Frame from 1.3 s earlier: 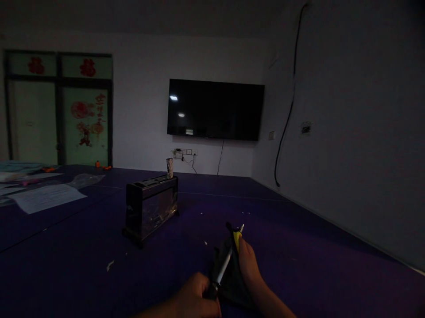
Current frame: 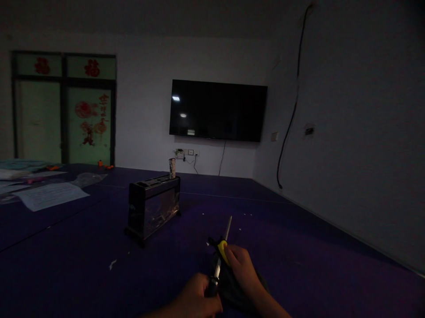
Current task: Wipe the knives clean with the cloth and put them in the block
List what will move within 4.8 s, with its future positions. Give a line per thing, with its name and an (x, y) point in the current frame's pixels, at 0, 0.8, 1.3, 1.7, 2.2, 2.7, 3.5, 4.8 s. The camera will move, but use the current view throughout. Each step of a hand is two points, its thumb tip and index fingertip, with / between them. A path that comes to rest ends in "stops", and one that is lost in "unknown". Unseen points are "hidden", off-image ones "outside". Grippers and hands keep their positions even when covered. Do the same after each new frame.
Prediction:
slim black-handled knife: (219, 263) (229, 282) (223, 266) (218, 252) (218, 250) (190, 188) hidden (167, 161)
yellow and gray cloth: (228, 274) (239, 270) (231, 270) (226, 278) (226, 276) (236, 273) (239, 271) (240, 273)
left hand: (222, 308)/(220, 314) outside (219, 315)/outside (217, 304)/(221, 312) (215, 296)/(220, 304) (192, 216)/(187, 221) unknown
right hand: (223, 245)/(228, 263) (256, 239)/(249, 250) (233, 239)/(232, 253) (217, 255)/(223, 274) (219, 252)/(223, 271) (232, 244)/(231, 262) (236, 243)/(234, 262) (233, 243)/(236, 264)

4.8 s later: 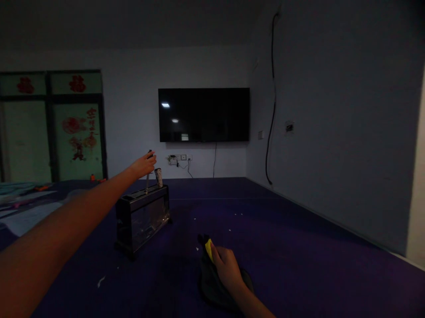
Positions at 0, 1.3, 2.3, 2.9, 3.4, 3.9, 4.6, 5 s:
slim black-handled knife: (148, 174) (141, 179) (133, 179) (159, 167) (194, 170) (218, 168) (237, 179) (238, 180)
yellow and gray cloth: (215, 274) (208, 277) (203, 281) stops
black knife block: (143, 219) (143, 219) (134, 216) (157, 207) (202, 221) (230, 210) (251, 218) (252, 218)
cleaver with patterned handle: (159, 178) (159, 178) (155, 178) (184, 169) (227, 171) (237, 173) (254, 184) (255, 186)
left hand: (150, 168)/(152, 174) (132, 189)/(101, 191) (122, 195)/(106, 194) (139, 186)/(129, 179) (170, 188)/(170, 181) (171, 190)/(174, 195) (162, 190)/(170, 192) (171, 193)/(174, 203)
right hand: (211, 246)/(215, 265) (202, 250)/(208, 269) (181, 199)/(181, 203) (200, 197)/(205, 187) (228, 194)/(229, 177) (238, 194)/(261, 182) (254, 202)/(282, 196) (258, 204)/(286, 199)

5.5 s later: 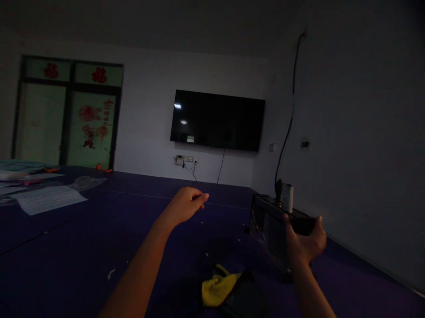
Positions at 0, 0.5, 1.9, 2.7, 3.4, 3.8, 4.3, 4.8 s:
yellow and gray cloth: (234, 292) (234, 292) (318, 290) (322, 294) stops
left hand: (208, 197)/(205, 209) (211, 199)/(208, 210) (221, 206)/(217, 219) (256, 217)/(257, 214) (245, 215)/(255, 219) (224, 198)/(235, 199) (239, 205)/(246, 205) (168, 165)/(171, 172)
right hand: (285, 215)/(321, 216) (244, 215)/(242, 204) (309, 232)/(318, 242) unknown

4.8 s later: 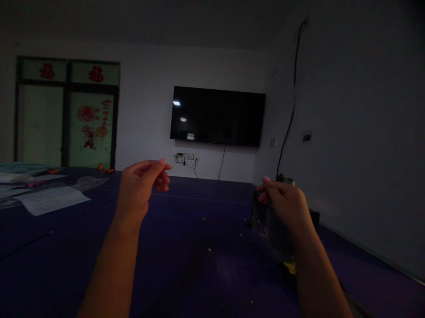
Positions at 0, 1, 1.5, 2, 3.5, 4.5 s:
slim black-handled knife: (281, 178) (281, 178) (281, 178) hidden (173, 165) (169, 172)
yellow and gray cloth: (294, 273) (294, 273) (294, 273) (294, 273) (294, 273) (247, 238)
black knife block: (276, 228) (276, 228) (278, 227) hidden (168, 207) (166, 209)
cleaver with patterned handle: (290, 182) (290, 182) (290, 182) hidden (184, 166) (181, 170)
left hand: (167, 161)/(170, 168) (110, 154)/(116, 174) (115, 156)/(119, 173) (151, 155)/(156, 166) (165, 183)/(146, 178) (157, 186)/(141, 180)
right hand: (263, 178)/(257, 191) (286, 201)/(328, 209) (288, 204)/(318, 206) unknown

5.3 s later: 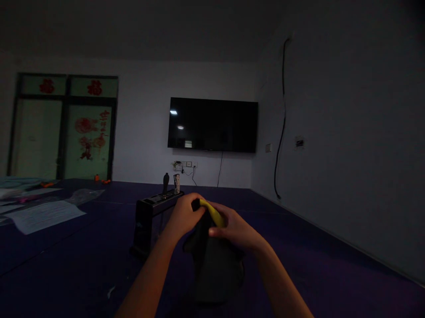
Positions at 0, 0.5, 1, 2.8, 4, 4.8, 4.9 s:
yellow and gray cloth: (214, 252) (214, 284) (220, 298) (222, 279) (225, 296) (212, 284) (212, 286)
cleaver with patterned handle: (177, 184) (177, 184) (180, 181) (203, 260) (184, 257) (200, 261) (205, 260)
left hand: (202, 208)/(208, 204) (184, 196)/(182, 192) (185, 179)/(181, 177) outside (200, 288)/(198, 282) outside outside
right hand: (209, 230)/(204, 206) (216, 248)/(205, 266) (225, 267)/(210, 282) (214, 273)/(212, 274) (239, 255)/(237, 246) (223, 299)/(203, 284) (223, 300)/(203, 284)

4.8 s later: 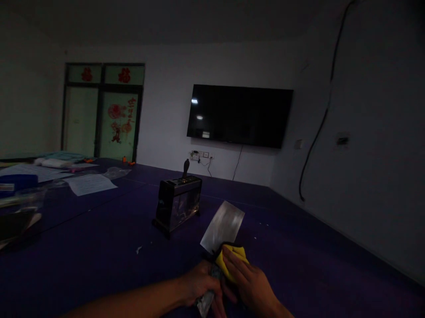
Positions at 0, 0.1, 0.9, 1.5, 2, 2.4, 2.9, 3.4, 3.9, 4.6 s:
yellow and gray cloth: (230, 261) (230, 262) (230, 261) (233, 255) (234, 257) (235, 250) (233, 254) (236, 247) (234, 257) (235, 259)
cleaver with patterned handle: (219, 240) (224, 240) (221, 239) (220, 240) (221, 240) (223, 249) (222, 241) (224, 251) (223, 243) (223, 248)
left hand: (222, 298)/(232, 290) (223, 301)/(229, 297) (231, 290)/(228, 284) (227, 291)/(225, 281) (228, 295)/(225, 282) (232, 302)/(227, 287) (230, 293)/(226, 279) (232, 303)/(228, 288) stops
right hand: (237, 277)/(220, 260) (238, 277)/(220, 260) (230, 277)/(216, 265) (235, 271)/(220, 255) (232, 274)/(219, 260) (239, 264)/(226, 247) (234, 272)/(219, 258) (242, 262)/(230, 242) (235, 272)/(220, 260) (240, 271)/(226, 253)

